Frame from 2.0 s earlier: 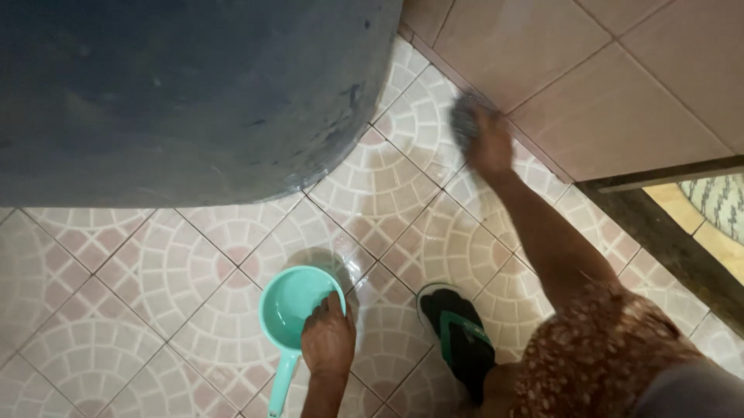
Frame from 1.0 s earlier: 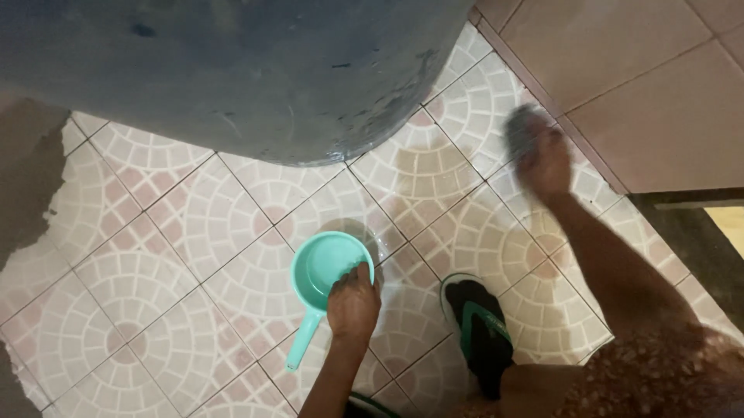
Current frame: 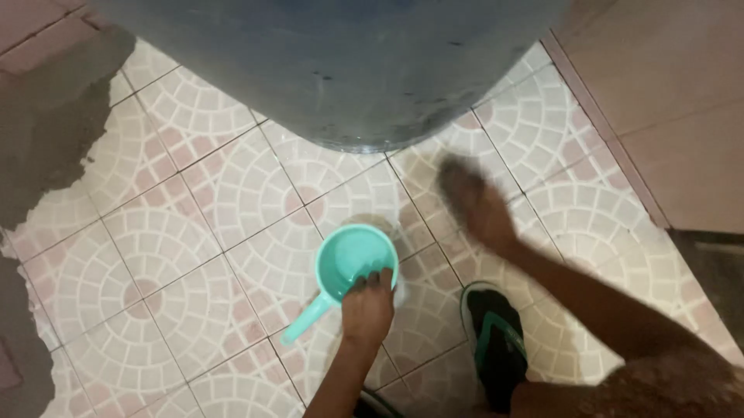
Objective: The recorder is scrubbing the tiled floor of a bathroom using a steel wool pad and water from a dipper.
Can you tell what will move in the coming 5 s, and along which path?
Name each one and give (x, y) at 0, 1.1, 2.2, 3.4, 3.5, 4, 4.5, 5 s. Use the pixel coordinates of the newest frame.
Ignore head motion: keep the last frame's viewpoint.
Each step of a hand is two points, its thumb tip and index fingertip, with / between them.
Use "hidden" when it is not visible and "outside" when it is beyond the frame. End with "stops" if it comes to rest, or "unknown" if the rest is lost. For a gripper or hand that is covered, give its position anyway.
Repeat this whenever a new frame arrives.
mint green plastic dipper: (356, 266) (291, 338) (242, 402) outside (251, 394) (294, 287) (320, 266) (329, 252)
gray steel wool pad: (458, 181) (285, 221) (305, 342) (294, 194) (280, 228) (416, 179) (557, 129) (423, 160)
left hand: (392, 288)/(384, 280) (325, 356)/(309, 355) (285, 415)/(267, 412) outside (289, 410)/outside (344, 317)/(346, 319) (332, 296)/(349, 315) (334, 280)/(358, 298)
right hand: (459, 195)/(460, 167) (300, 235)/(267, 220) (296, 350)/(290, 331) (303, 218)/(287, 192) (272, 237)/(278, 216) (325, 270)/(311, 239) (534, 144)/(550, 114) (421, 174)/(414, 155)

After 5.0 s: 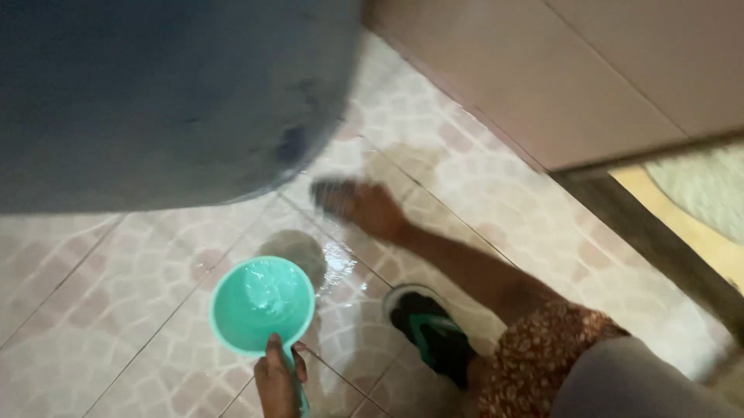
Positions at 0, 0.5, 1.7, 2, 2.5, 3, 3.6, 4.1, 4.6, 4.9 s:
mint green plastic dipper: (263, 308) (352, 256) (258, 371) outside outside outside outside outside outside outside
gray steel wool pad: (334, 199) (645, 282) (327, 251) (319, 261) (224, 330) (199, 272) (170, 318) outside outside outside
left hand: (272, 336)/(302, 346) (353, 281)/(374, 302) (267, 395)/(296, 401) outside outside outside outside outside outside outside
right hand: (333, 212)/(326, 196) (626, 257)/(669, 268) (342, 261)/(325, 241) (322, 282)/(306, 266) (237, 337)/(221, 323) (226, 283)/(183, 271) (189, 338)/(153, 332) outside outside outside

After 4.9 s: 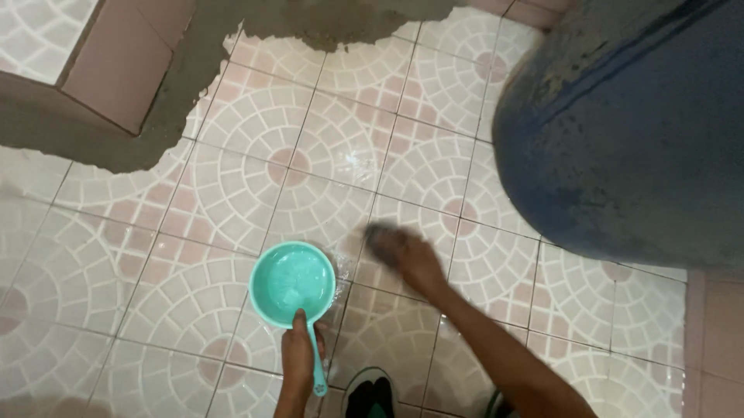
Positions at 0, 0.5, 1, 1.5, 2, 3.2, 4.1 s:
mint green plastic dipper: (293, 287) (294, 281) (300, 290) (315, 291) (291, 271) (289, 257) (291, 244)
gray steel wool pad: (384, 243) (337, 261) (324, 203) (344, 108) (430, 55) (300, 78) (245, 131)
left hand: (298, 312)/(325, 331) (299, 307)/(323, 329) (305, 308)/(323, 313) (320, 311)/(331, 309) (306, 275)/(245, 282) (332, 263)/(318, 247) (332, 245)/(320, 231)
right hand: (379, 254)/(380, 237) (329, 257)/(331, 250) (330, 198)/(328, 193) (347, 110)/(349, 92) (405, 62)/(399, 59) (320, 85)/(304, 75) (246, 115)/(240, 113)

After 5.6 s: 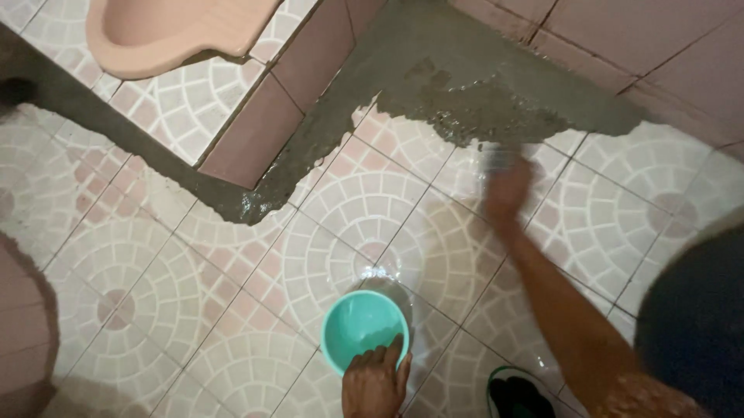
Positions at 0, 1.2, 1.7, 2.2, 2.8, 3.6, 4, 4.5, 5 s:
mint green plastic dipper: (365, 336) (363, 332) (362, 332) (361, 329) (368, 333) (362, 332) (367, 330) (363, 325) (367, 320)
gray steel wool pad: (499, 164) (355, 244) (419, 165) (470, 174) (341, 233) (389, 196) (431, 158) (427, 190) (322, 196)
right hand: (538, 171)/(541, 142) (367, 247)/(350, 227) (440, 176)/(430, 164) (463, 190)/(461, 161) (342, 239)/(328, 219) (387, 199)/(380, 186) (431, 158)/(432, 144) (426, 203)/(417, 187) (334, 196)/(329, 192)

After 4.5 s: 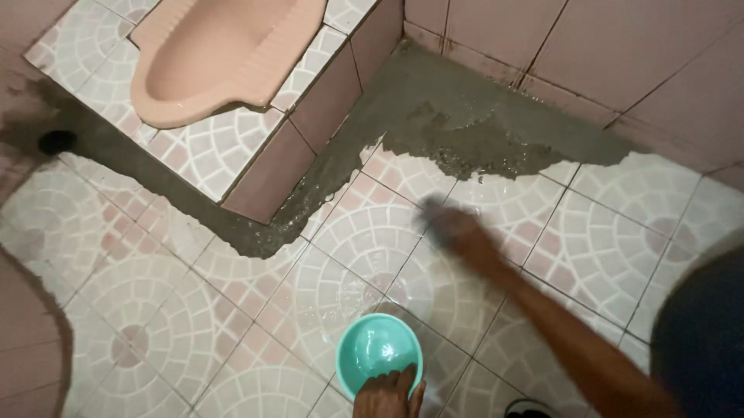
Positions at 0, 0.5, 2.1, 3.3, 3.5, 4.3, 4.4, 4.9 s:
mint green plastic dipper: (379, 359) (384, 353) (386, 347) (379, 345) stops
gray steel wool pad: (438, 221) (335, 229) (346, 199) (403, 214) (471, 180) (497, 187) (439, 189) (449, 159)
left hand: (420, 384)/(411, 365) (425, 384)/(414, 364) (427, 381)/(413, 371) (419, 378)/(408, 362) (419, 377)/(408, 363) (418, 370)/(405, 364) stops
right hand: (437, 233)/(428, 218) (347, 229)/(342, 225) (357, 194)/(349, 191) (395, 213)/(383, 205) (460, 181)/(443, 176) (481, 189)/(489, 165) (436, 197)/(438, 182) (437, 174)/(435, 151)

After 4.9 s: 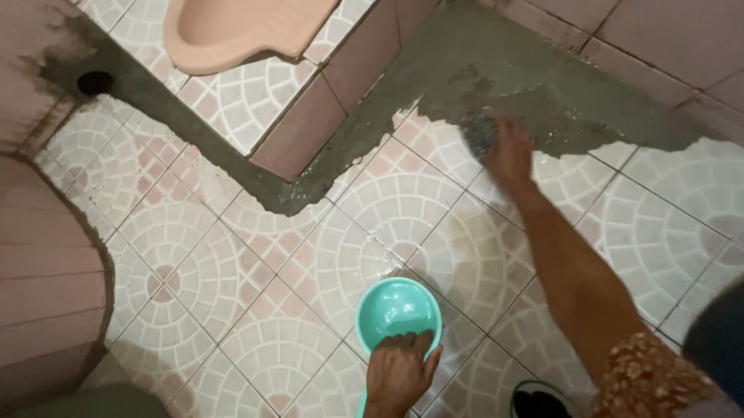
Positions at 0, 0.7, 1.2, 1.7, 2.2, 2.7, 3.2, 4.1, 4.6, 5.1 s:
mint green plastic dipper: (398, 322) (401, 324) (395, 320) (397, 319) (394, 318) (397, 311) (399, 308) (403, 316) (401, 322) (345, 377)
gray steel wool pad: (482, 136) (461, 145) (564, 146) (415, 206) (444, 177) (602, 156) (417, 208) (497, 178) (372, 225) (410, 175)
left hand: (437, 350)/(424, 342) (442, 350)/(429, 340) (436, 343)/(423, 335) (437, 344)/(427, 331) (436, 342)/(425, 334) (440, 337)/(428, 329) (438, 336)/(426, 330) (445, 340)/(433, 333) (438, 350)/(425, 347) (389, 394)/(377, 392)
right hand: (468, 152)/(467, 126) (451, 167)/(450, 144) (539, 165)/(546, 139) (424, 216)/(409, 193) (409, 205)/(403, 193) (565, 168)/(582, 148) (423, 209)/(412, 197) (481, 196)/(480, 174) (393, 235)/(377, 206) (407, 175)/(406, 158)

